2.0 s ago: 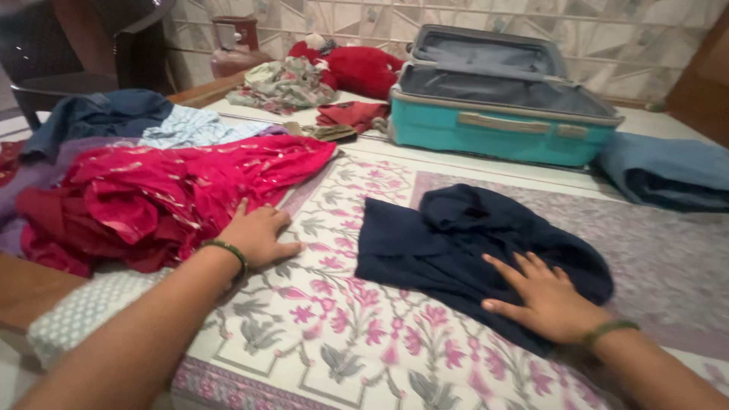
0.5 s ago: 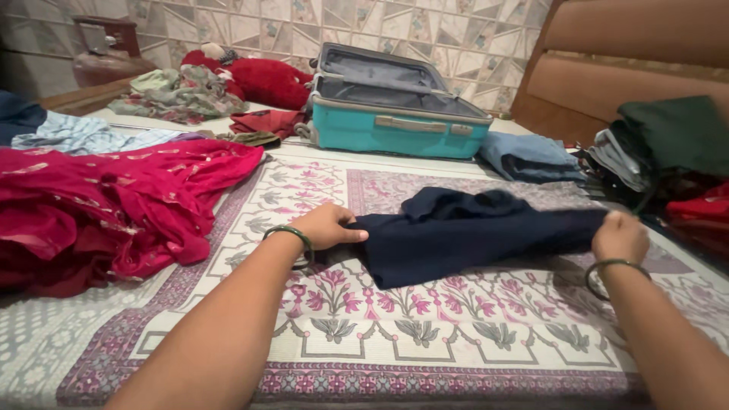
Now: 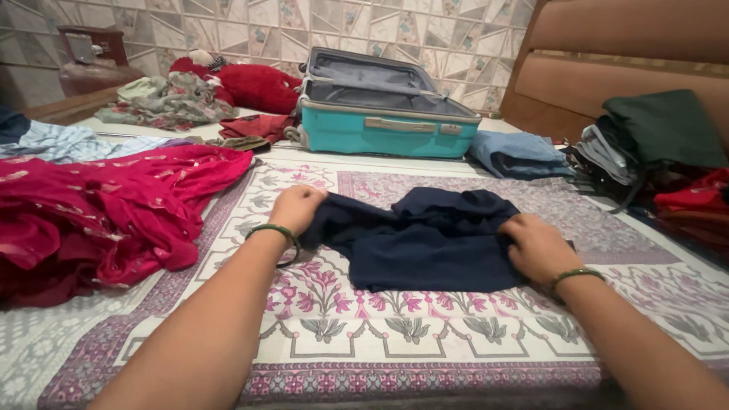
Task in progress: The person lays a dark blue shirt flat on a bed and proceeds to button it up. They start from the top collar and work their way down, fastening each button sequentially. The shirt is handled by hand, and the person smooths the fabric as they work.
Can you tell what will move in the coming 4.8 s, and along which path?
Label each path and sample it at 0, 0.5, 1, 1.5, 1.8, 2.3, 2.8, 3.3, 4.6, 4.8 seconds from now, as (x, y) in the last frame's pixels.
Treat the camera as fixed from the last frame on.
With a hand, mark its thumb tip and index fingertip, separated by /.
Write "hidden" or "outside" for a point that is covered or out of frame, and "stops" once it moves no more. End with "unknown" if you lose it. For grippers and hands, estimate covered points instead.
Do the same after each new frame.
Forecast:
dark blue button-up shirt: (431, 241) (420, 240) (427, 244) (427, 244) (428, 241) (439, 248) (488, 247) (464, 225) (469, 110) (422, 227)
left hand: (323, 193)/(319, 197) (269, 182)/(269, 193) (307, 199)/(301, 196) (348, 231)/(340, 211) (355, 244)/(353, 204) (455, 213)/(456, 205) (530, 198)/(528, 186) (432, 158)/(430, 145) outside (325, 140)/(329, 130)
right hand: (516, 249)/(502, 230) (511, 253)/(497, 228) (518, 257)/(502, 235) (500, 245)/(494, 233) (498, 245)/(491, 229) (498, 249)/(492, 233) (526, 215)/(519, 176) (534, 194)/(554, 187) outside (523, 122)/(524, 126)

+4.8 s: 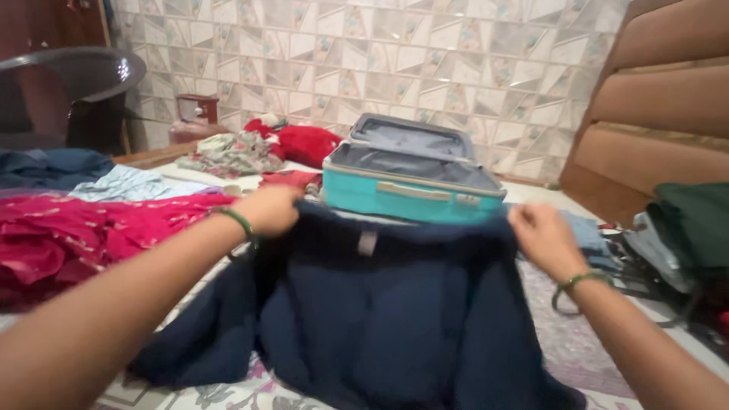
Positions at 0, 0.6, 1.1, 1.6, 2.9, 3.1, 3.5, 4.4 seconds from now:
dark blue button-up shirt: (382, 313) (378, 342) (385, 347) (385, 349) (392, 333) (382, 349) (387, 355) (405, 341)
left hand: (293, 210)/(304, 200) (298, 287)/(305, 273) (303, 270)/(301, 257) (296, 265)/(296, 251) (313, 227)/(306, 224) (389, 302)/(381, 296) (383, 338)/(393, 316) (398, 319)/(399, 303)
right hand: (514, 212)/(520, 217) (480, 322)/(459, 293) (496, 308)/(501, 322) (496, 311)/(499, 308) (488, 281)/(498, 282) (441, 323)/(447, 313) (431, 359)/(423, 357) (448, 336)/(442, 325)

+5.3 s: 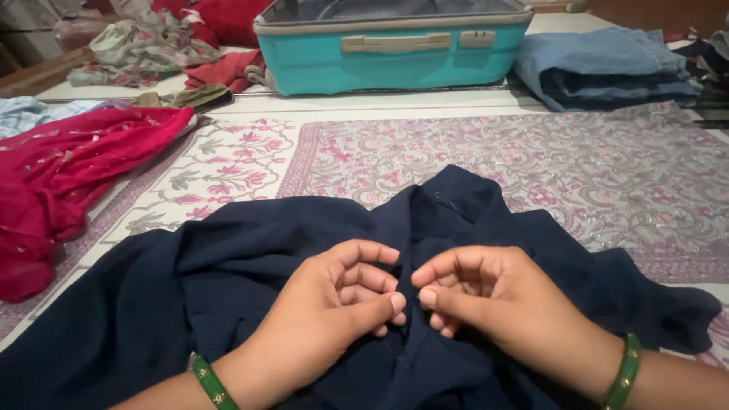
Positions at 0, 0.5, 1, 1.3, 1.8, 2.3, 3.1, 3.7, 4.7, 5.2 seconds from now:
dark blue button-up shirt: (408, 313) (409, 324) (406, 328) (405, 332) (393, 339) (394, 352) (399, 344) (401, 343) (391, 324) (366, 336)
left hand: (396, 301)/(397, 263) (396, 301)/(400, 257) (391, 295)/(406, 263) (399, 309)/(411, 268) (400, 311)/(410, 271) (407, 334)/(410, 280) (393, 316)/(394, 275) (398, 316)/(402, 272) (383, 280)/(372, 277) (312, 280)/(308, 260)
right hand: (429, 297)/(412, 284) (426, 296)/(426, 278) (420, 302)/(429, 285) (418, 303)/(425, 283) (411, 329)/(421, 294) (420, 310)/(451, 290) (419, 313)/(435, 296) (416, 302)/(444, 280) (430, 300)/(428, 277) (452, 298)/(434, 259)

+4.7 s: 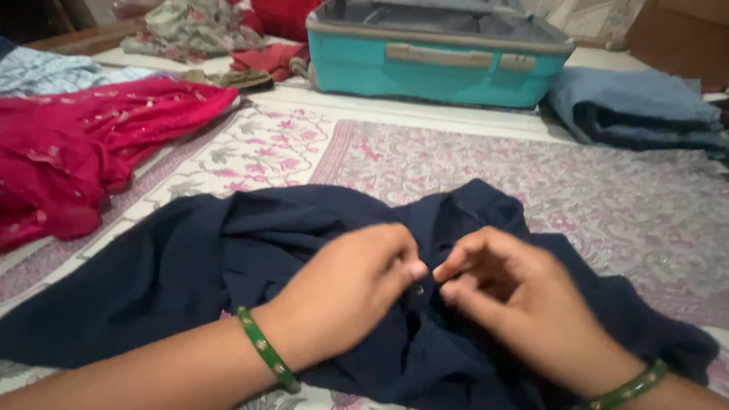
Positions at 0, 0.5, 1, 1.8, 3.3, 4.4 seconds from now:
dark blue button-up shirt: (416, 313) (384, 324) (405, 210) (439, 277) hidden (440, 321)
left hand: (416, 271)/(404, 267) (342, 265)/(338, 246) outside outside unknown
right hand: (452, 297)/(453, 276) (469, 300)/(455, 262) (630, 58)/(625, 62) outside unknown

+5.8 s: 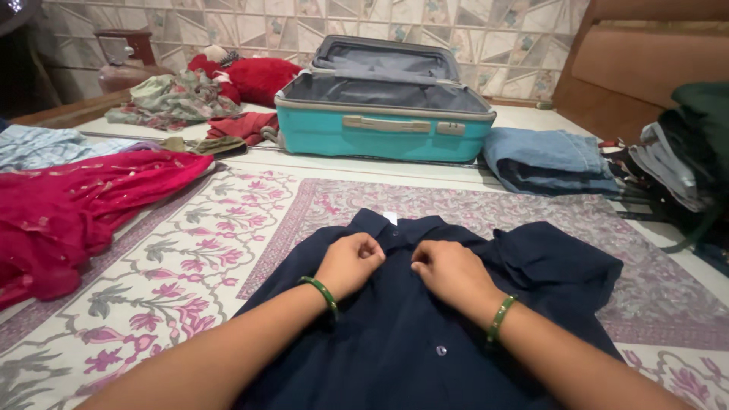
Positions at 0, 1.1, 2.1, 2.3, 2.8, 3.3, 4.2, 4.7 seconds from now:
left hand: (381, 255)/(378, 255) (385, 266)/(388, 255) (391, 280)/(390, 267) (391, 280)/(390, 266) (389, 274)/(395, 264) (392, 254)/(395, 249) (397, 295)/(382, 288) (387, 269)/(384, 279)
right hand: (414, 267)/(417, 260) (408, 265)/(399, 267) (402, 268)/(408, 259) (399, 267)/(409, 257) (401, 264)/(406, 254) (417, 249)/(412, 235) (416, 292)/(419, 284) (422, 291)/(419, 290)

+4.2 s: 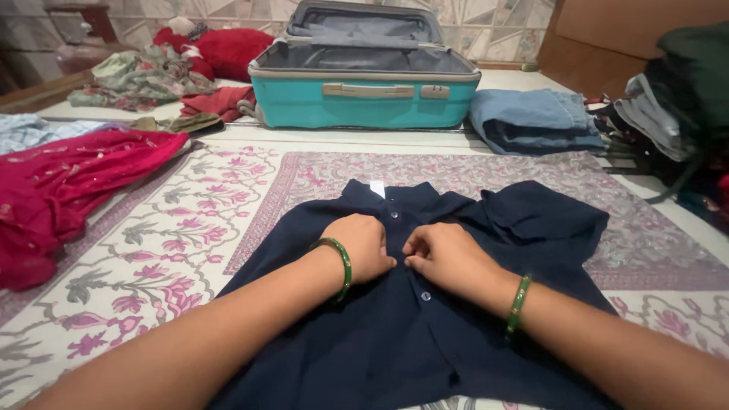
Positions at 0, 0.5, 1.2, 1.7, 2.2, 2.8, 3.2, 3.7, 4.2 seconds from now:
dark blue button-up shirt: (410, 302) (416, 307) (420, 303) (411, 295) (406, 300) (408, 295) (405, 298) (407, 300) (394, 304)
left hand: (391, 266)/(375, 260) (379, 240)/(377, 251) (391, 261)/(396, 264) (390, 259)/(393, 263) (397, 271)/(393, 261) (395, 271)/(394, 259) (397, 263)/(392, 261) (391, 263)/(390, 253) (376, 290)/(380, 276)
right hand: (410, 261)/(412, 253) (415, 260)/(413, 259) (413, 259)/(406, 257) (410, 258)/(407, 251) (411, 260)/(411, 247) (408, 260)/(421, 249) (406, 263)/(408, 252) (408, 261)/(407, 251) (419, 293)/(395, 259)

